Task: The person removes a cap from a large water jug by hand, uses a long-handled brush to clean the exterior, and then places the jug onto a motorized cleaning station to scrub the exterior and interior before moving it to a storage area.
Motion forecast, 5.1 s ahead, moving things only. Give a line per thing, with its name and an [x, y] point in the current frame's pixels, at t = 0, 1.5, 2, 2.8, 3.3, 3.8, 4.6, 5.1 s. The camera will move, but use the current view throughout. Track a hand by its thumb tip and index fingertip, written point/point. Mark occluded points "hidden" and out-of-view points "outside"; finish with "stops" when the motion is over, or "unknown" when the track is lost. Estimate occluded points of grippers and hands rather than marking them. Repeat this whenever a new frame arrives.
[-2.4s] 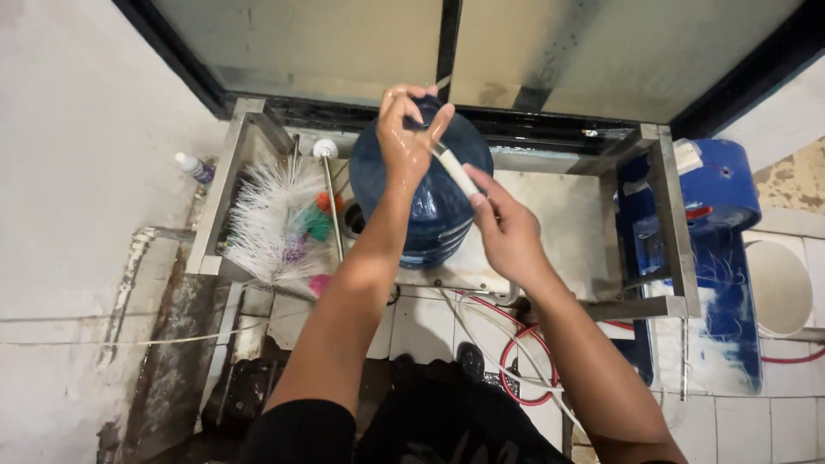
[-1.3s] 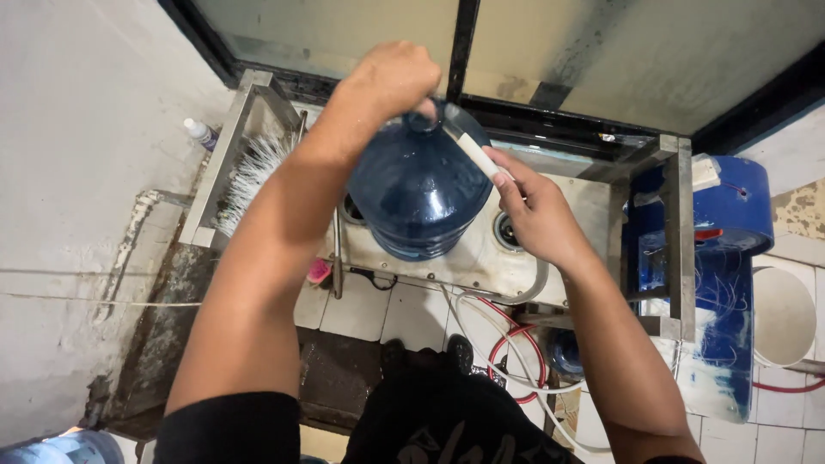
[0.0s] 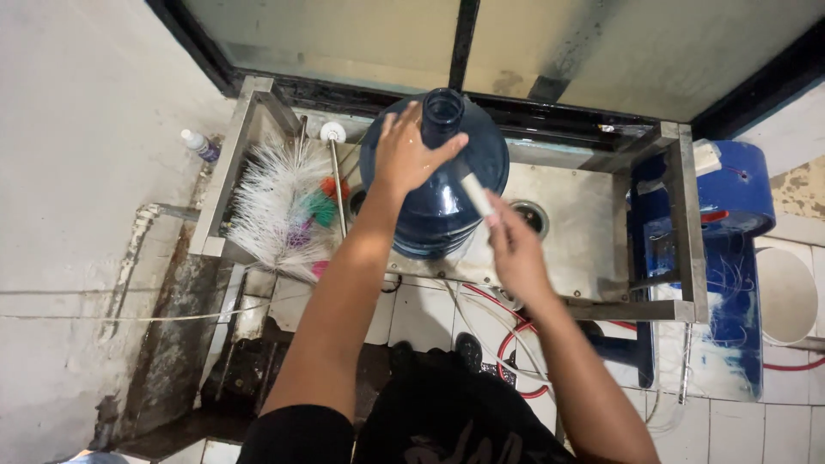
large blue water jug: [434, 175] [452, 173] [442, 164] [441, 158] [458, 162] [461, 162] [450, 160] [459, 156]
white water hose with nozzle: [478, 197] [504, 213] [494, 223] [492, 236] [511, 235] [517, 245] [543, 214] [544, 188]
left hand: [467, 144]/[428, 90] [445, 155]/[401, 118] [482, 218]/[407, 194] [461, 213]/[418, 176] [483, 226]/[444, 190] [475, 228]/[475, 187] [466, 235]/[442, 172] [471, 229]/[431, 155]
right hand: [490, 219]/[488, 193] [511, 233]/[510, 209] [510, 241]/[501, 214] [517, 252]/[505, 225] [524, 258]/[518, 232] [530, 263]/[523, 237] [550, 235]/[545, 212] [562, 203]/[553, 184]

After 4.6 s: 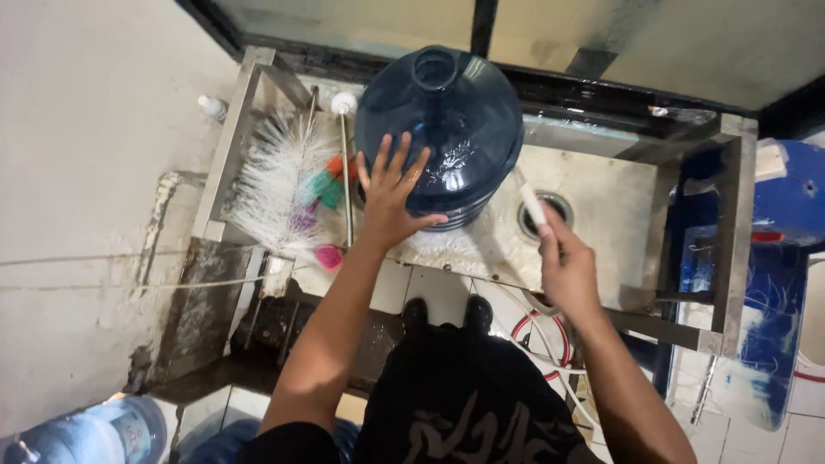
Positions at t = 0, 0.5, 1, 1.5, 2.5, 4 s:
large blue water jug: [438, 138] [447, 135] [438, 127] [453, 129] [478, 122] [474, 117]
white water hose with nozzle: [534, 208] [536, 180] [568, 100] [600, 119] [586, 19] [534, 32]
left hand: [449, 220]/[427, 151] [453, 215]/[415, 132] [406, 204]/[403, 123] [424, 158]/[372, 111] [433, 115]/[409, 67] [456, 182]/[391, 117]
right hand: [538, 231]/[537, 206] [552, 200]/[547, 176] [591, 116]/[578, 103] [619, 133]/[609, 122] [622, 9]/[612, 8] [567, 5]/[560, 13]

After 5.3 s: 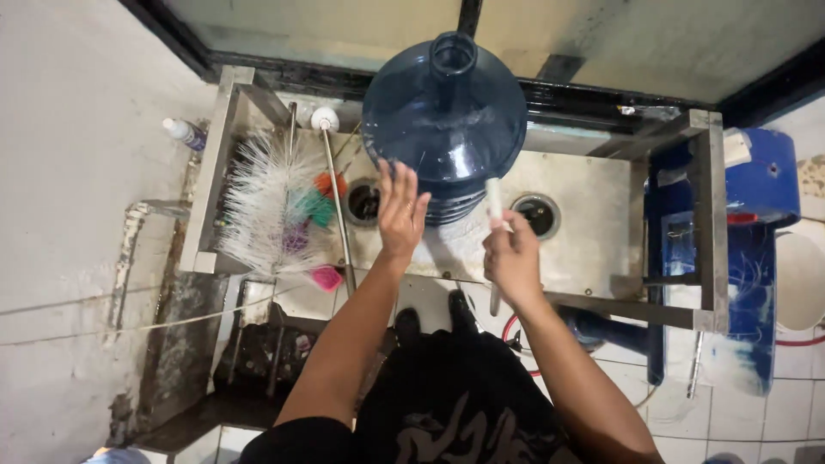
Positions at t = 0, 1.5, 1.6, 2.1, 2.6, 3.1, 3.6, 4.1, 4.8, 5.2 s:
large blue water jug: [445, 129] [437, 113] [441, 117] [448, 117] [457, 127] [467, 143] [457, 182] [463, 181] [423, 191] [422, 181]
white water hose with nozzle: [495, 204] [526, 171] [530, 167] [528, 154] [533, 167] [548, 205] [538, 213] [469, 251] [494, 248] [464, 212]
left hand: [427, 191]/[412, 167] [522, 98]/[513, 50] [518, 113]/[514, 68] [463, 202]/[466, 191] [471, 86]/[446, 58] [473, 106]/[454, 87] [347, 195]/[332, 172] [341, 206]/[341, 200] [308, 174]/[326, 173] [406, 171]/[376, 139]
right hand: [493, 226]/[487, 222] [533, 190]/[521, 188] [537, 185]/[525, 183] [538, 175]/[526, 169] [537, 185]/[523, 183] [557, 220]/[544, 214] [544, 232]/[534, 223] [478, 268]/[476, 256] [502, 267]/[498, 254] [468, 230]/[461, 225]

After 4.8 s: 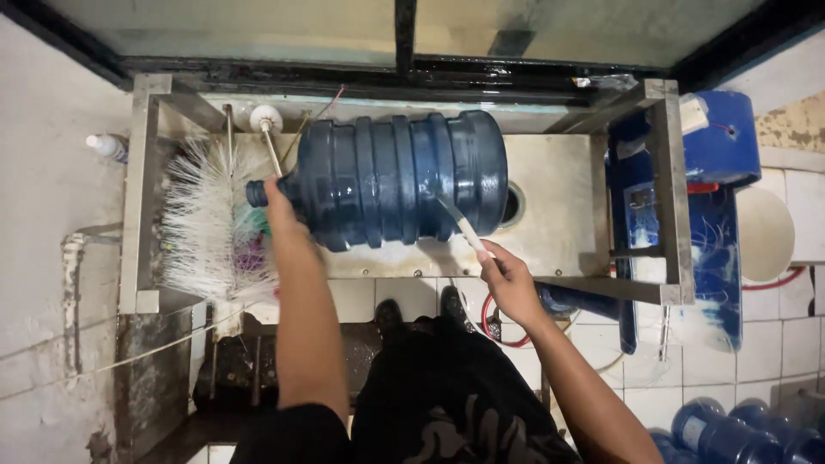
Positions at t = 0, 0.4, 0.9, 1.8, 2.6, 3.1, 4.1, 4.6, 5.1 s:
large blue water jug: [393, 180] [390, 175] [380, 170] [401, 198] [415, 177] [411, 172] [413, 159] stops
white water hose with nozzle: [472, 237] [437, 203] [395, 205] [371, 198] [375, 231] [381, 216] [380, 199] [403, 186] [415, 179]
left hand: [267, 176]/[287, 172] [372, 166]/[335, 135] [363, 150]/[328, 131] [381, 229]/[378, 216] [355, 261]/[358, 274] [363, 249]/[366, 265] [369, 231]/[366, 245] [390, 214]/[384, 233] [390, 189]/[370, 219]
right hand: [481, 256]/[476, 242] [443, 223]/[436, 217] [407, 215]/[401, 216] [419, 195]/[416, 175] [396, 152]/[400, 126] [392, 140]/[396, 117] [396, 148]/[409, 114] [427, 136]/[431, 116] [434, 125]/[434, 114]

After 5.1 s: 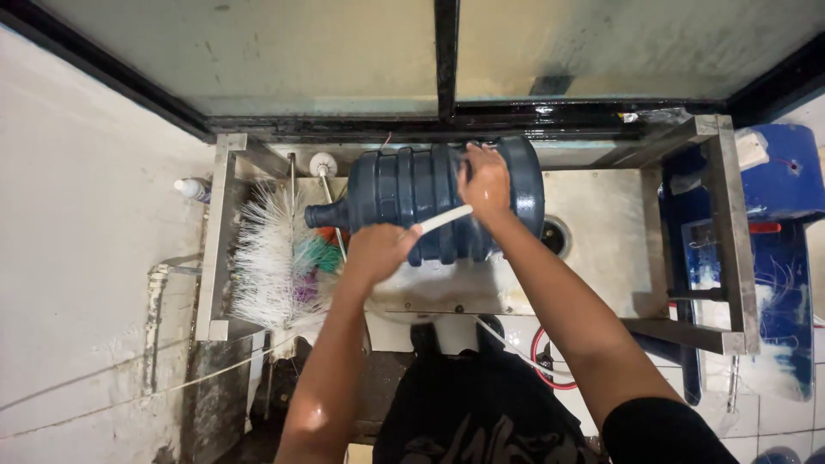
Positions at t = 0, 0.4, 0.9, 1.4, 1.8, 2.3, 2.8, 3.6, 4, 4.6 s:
white water hose with nozzle: [442, 219] [440, 203] [434, 202] [439, 212] [437, 203] [432, 194] [420, 185] [425, 191] [430, 191] [447, 212]
left hand: [417, 228]/[398, 256] [411, 210]/[390, 235] [408, 212]/[398, 234] [414, 221]/[402, 248] [408, 215]/[400, 241] [402, 205]/[390, 237] [389, 199]/[382, 236] [396, 201]/[385, 234] [403, 202]/[395, 227] [418, 224]/[403, 248]
right hand: [463, 166]/[463, 155] [461, 183]/[461, 156] [469, 166]/[487, 139] [444, 144]/[479, 146] [471, 180]/[484, 150] [461, 158]/[464, 160] [427, 164]/[439, 159] [445, 165]/[453, 145] [461, 134]/[484, 140] [513, 155]/[532, 143]

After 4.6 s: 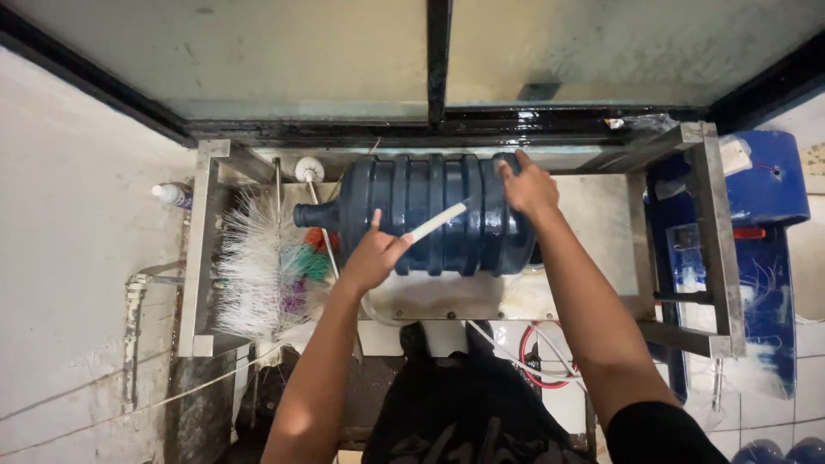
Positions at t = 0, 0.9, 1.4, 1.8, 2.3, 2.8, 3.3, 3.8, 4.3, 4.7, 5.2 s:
large blue water jug: [432, 214] [432, 201] [440, 198] [434, 200] [451, 200] [452, 215] [461, 197] [457, 197] [461, 160] [463, 166] [450, 166]
white water hose with nozzle: [437, 222] [479, 228] [481, 226] [457, 238] [452, 254] [447, 261] [416, 268] [400, 268] [389, 268] [370, 262] [363, 249]
left hand: [408, 235]/[394, 259] [450, 233]/[427, 260] [451, 235]/[429, 262] [429, 258]/[419, 290] [429, 275]/[413, 304] [425, 286]/[413, 311] [398, 295]/[389, 323] [385, 298]/[379, 329] [372, 301]/[370, 333] [357, 293]/[358, 328] [354, 280]/[359, 307]
right hand: [501, 161]/[519, 148] [524, 154]/[536, 157] [503, 246]/[542, 221] [502, 188]/[545, 170] [522, 166]/[554, 149] [476, 220]/[498, 183] [440, 209]/[452, 172] [427, 240]/[436, 200] [400, 180]/[410, 137] [408, 199]/[407, 174] [405, 190]/[404, 188]

